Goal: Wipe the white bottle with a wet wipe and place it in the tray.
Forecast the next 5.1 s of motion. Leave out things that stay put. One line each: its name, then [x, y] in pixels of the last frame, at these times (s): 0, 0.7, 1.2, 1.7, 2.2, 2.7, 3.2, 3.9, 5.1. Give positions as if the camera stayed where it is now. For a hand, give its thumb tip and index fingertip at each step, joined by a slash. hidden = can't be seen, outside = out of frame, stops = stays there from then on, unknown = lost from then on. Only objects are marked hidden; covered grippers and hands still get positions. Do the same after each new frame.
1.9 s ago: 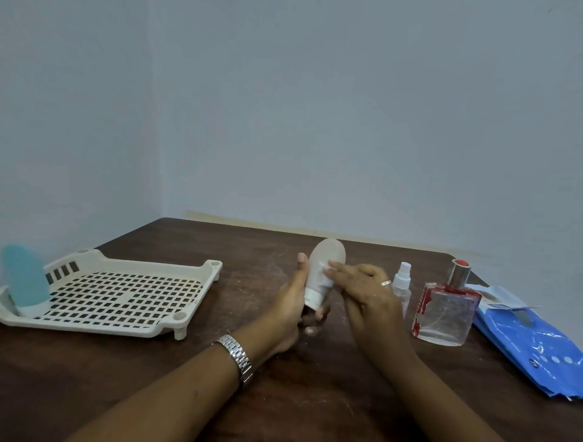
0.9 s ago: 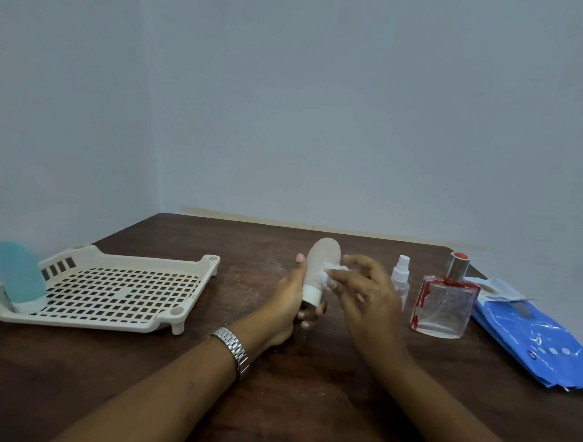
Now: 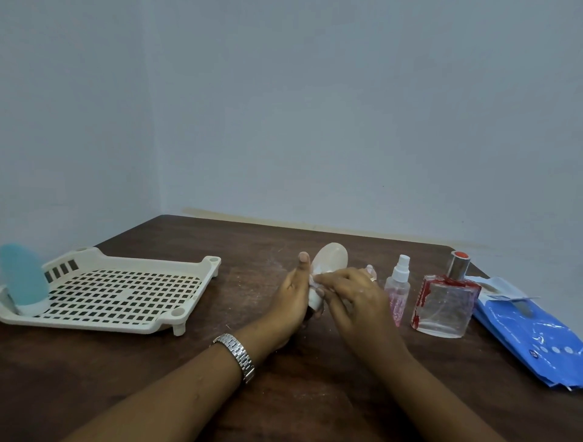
off-white squeeze bottle: [326, 271] [333, 282] [322, 271] [336, 289] [331, 277] [333, 279] [320, 268] [332, 284] [322, 271]
white wet wipe: [317, 283] [360, 260] [337, 280] [356, 259] [340, 292] [359, 269] [320, 288] [347, 264] [323, 290]
left hand: [308, 251]/[329, 288] [324, 263]/[340, 275] [312, 253]/[332, 270] [329, 269]/[351, 284] [320, 255]/[338, 244] [319, 261]/[327, 265] [307, 257]/[321, 269] [348, 285]/[343, 261] [307, 255]/[317, 278]
right hand: [325, 288]/[315, 276] [365, 261]/[359, 250] [338, 278]/[329, 270] [357, 269]/[349, 257] [332, 282]/[317, 271] [363, 260]/[359, 252] [315, 293]/[318, 289] [355, 268]/[351, 255] [325, 290]/[323, 284]

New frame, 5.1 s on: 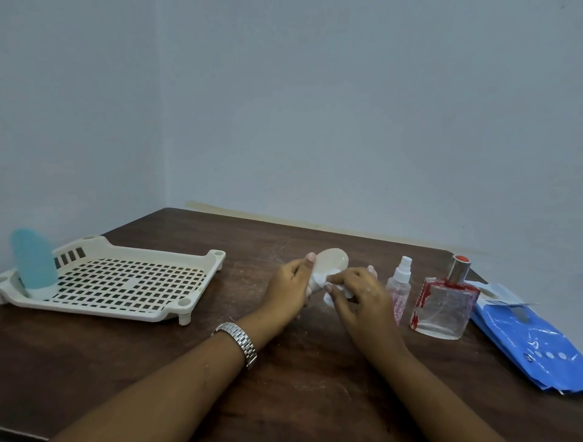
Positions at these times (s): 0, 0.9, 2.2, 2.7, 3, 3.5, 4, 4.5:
off-white squeeze bottle: [326, 269] [332, 295] [327, 274] [309, 252] [314, 257] [145, 242] [65, 263] [65, 265]
white wet wipe: [326, 287] [335, 275] [338, 270] [326, 292] [331, 294] [294, 284] [223, 278] [230, 280]
left hand: [312, 253]/[320, 275] [329, 263]/[330, 305] [323, 255]/[336, 280] [323, 254]/[312, 249] [325, 262]/[318, 248] [168, 248]/[140, 245] [93, 270]/[58, 277] [91, 271]/[56, 284]
right hand: [329, 287]/[327, 282] [338, 280]/[327, 275] [333, 282]/[332, 266] [329, 290]/[324, 285] [332, 290]/[327, 287] [297, 278]/[294, 275] [228, 271]/[224, 268] [233, 272]/[230, 270]

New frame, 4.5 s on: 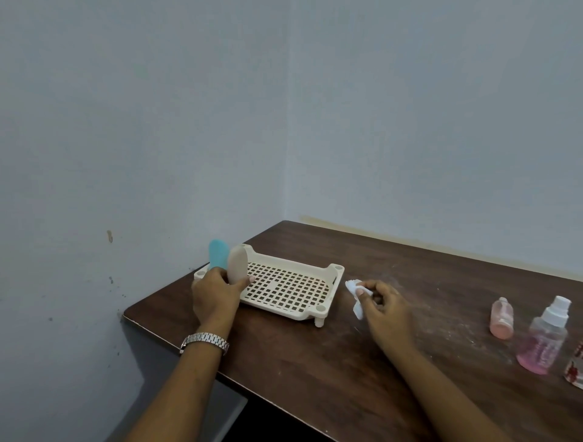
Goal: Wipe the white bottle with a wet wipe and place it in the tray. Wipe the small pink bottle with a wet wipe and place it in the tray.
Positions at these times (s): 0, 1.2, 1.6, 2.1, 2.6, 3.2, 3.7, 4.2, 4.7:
white wet wipe: [356, 294] [364, 296] [365, 296] [365, 297] [381, 292] [459, 322] [489, 344] [471, 334] [470, 283]
small slim pink bottle with silver top: [502, 319] [502, 319] [502, 319] [502, 319] [502, 319] [502, 319] [512, 310] [457, 284] [419, 292]
left hand: [253, 273]/[231, 280] [256, 282]/[241, 280] [257, 285]/[235, 280] [256, 286]/[233, 281] [253, 279]/[225, 281] [421, 268]/[410, 274] [519, 323]/[498, 319] [453, 293]/[459, 280] [423, 288]/[428, 282]
right hand: [359, 288]/[356, 285] [368, 289]/[365, 287] [369, 289]/[365, 286] [368, 290]/[366, 286] [386, 286]/[382, 283] [462, 324]/[457, 322] [478, 333]/[472, 329] [472, 326]/[465, 325] [476, 280]/[471, 270]

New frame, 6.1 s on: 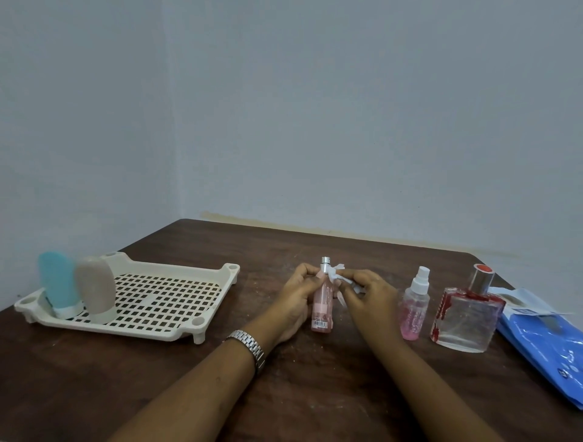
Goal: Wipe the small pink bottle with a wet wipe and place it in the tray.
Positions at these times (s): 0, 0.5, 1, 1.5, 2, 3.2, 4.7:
white wet wipe: [338, 278] [335, 277] [328, 289] [334, 288] [328, 289] [321, 293] [328, 306]
right hand: [337, 280]/[336, 271] [333, 283]/[330, 274] [325, 292]/[322, 284] [331, 286]/[328, 283] [327, 290]/[322, 282] [323, 299]/[314, 287] [335, 302]/[326, 306]

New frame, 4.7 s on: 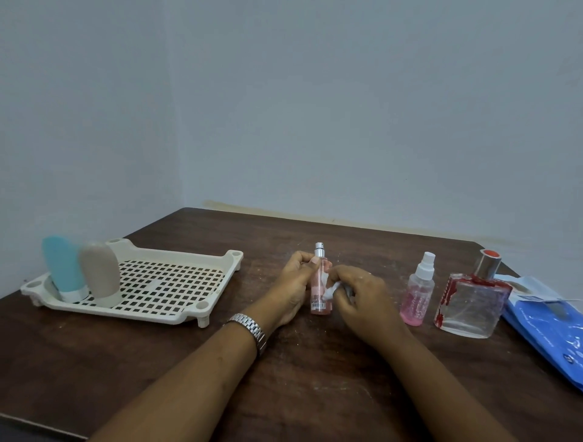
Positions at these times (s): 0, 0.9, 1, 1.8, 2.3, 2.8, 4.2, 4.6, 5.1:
white wet wipe: [332, 291] [327, 299] [328, 298] [331, 284] [330, 285] [329, 298] [336, 273] [314, 299] [342, 270]
small slim pink bottle with silver top: [320, 281] [318, 280] [316, 281] [321, 284] [319, 283] [318, 285] [321, 286] [304, 266] [328, 289]
left hand: [318, 257]/[323, 262] [316, 256]/[319, 262] [315, 257]/[318, 262] [320, 260]/[323, 265] [319, 259]/[322, 264] [317, 258]/[325, 265] [330, 249]/[343, 264] [301, 237]/[307, 254] [326, 253]/[341, 261]
right hand: [339, 287]/[330, 290] [334, 293]/[323, 296] [336, 296]/[329, 300] [330, 282]/[326, 274] [327, 282]/[324, 278] [323, 296]/[326, 293] [332, 273]/[331, 266] [308, 299]/[305, 292] [338, 268]/[336, 261]

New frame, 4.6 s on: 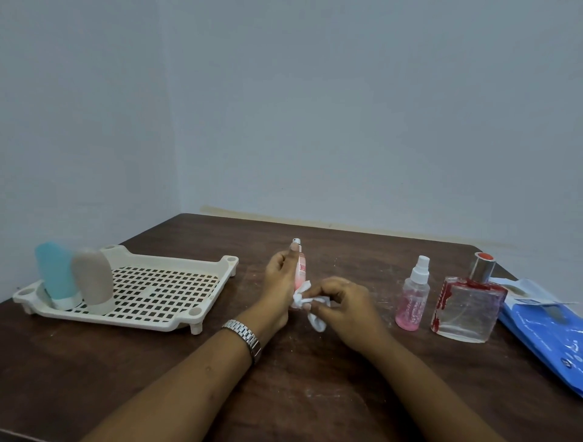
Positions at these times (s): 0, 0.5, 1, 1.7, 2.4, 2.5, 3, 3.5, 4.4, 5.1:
white wet wipe: [309, 303] [337, 274] [351, 276] [340, 270] [337, 269] [336, 269] [340, 269] [343, 270] [312, 278] [314, 270]
small slim pink bottle with silver top: [299, 270] [324, 294] [338, 291] [341, 289] [340, 288] [340, 288] [347, 293] [346, 293] [305, 274] [315, 285]
left hand: [296, 241]/[302, 258] [321, 257]/[336, 265] [338, 281]/[342, 269] [342, 284]/[341, 262] [339, 278]/[341, 266] [339, 279]/[340, 265] [340, 288]/[344, 273] [340, 285]/[346, 269] [299, 257]/[311, 253] [314, 265]/[328, 262]
right hand: [303, 303]/[299, 296] [333, 272]/[331, 265] [349, 268]/[348, 259] [333, 272]/[335, 270] [333, 278]/[331, 271] [332, 275]/[330, 270] [345, 270]/[333, 263] [342, 273]/[337, 267] [318, 292]/[307, 265] [325, 281]/[314, 264]

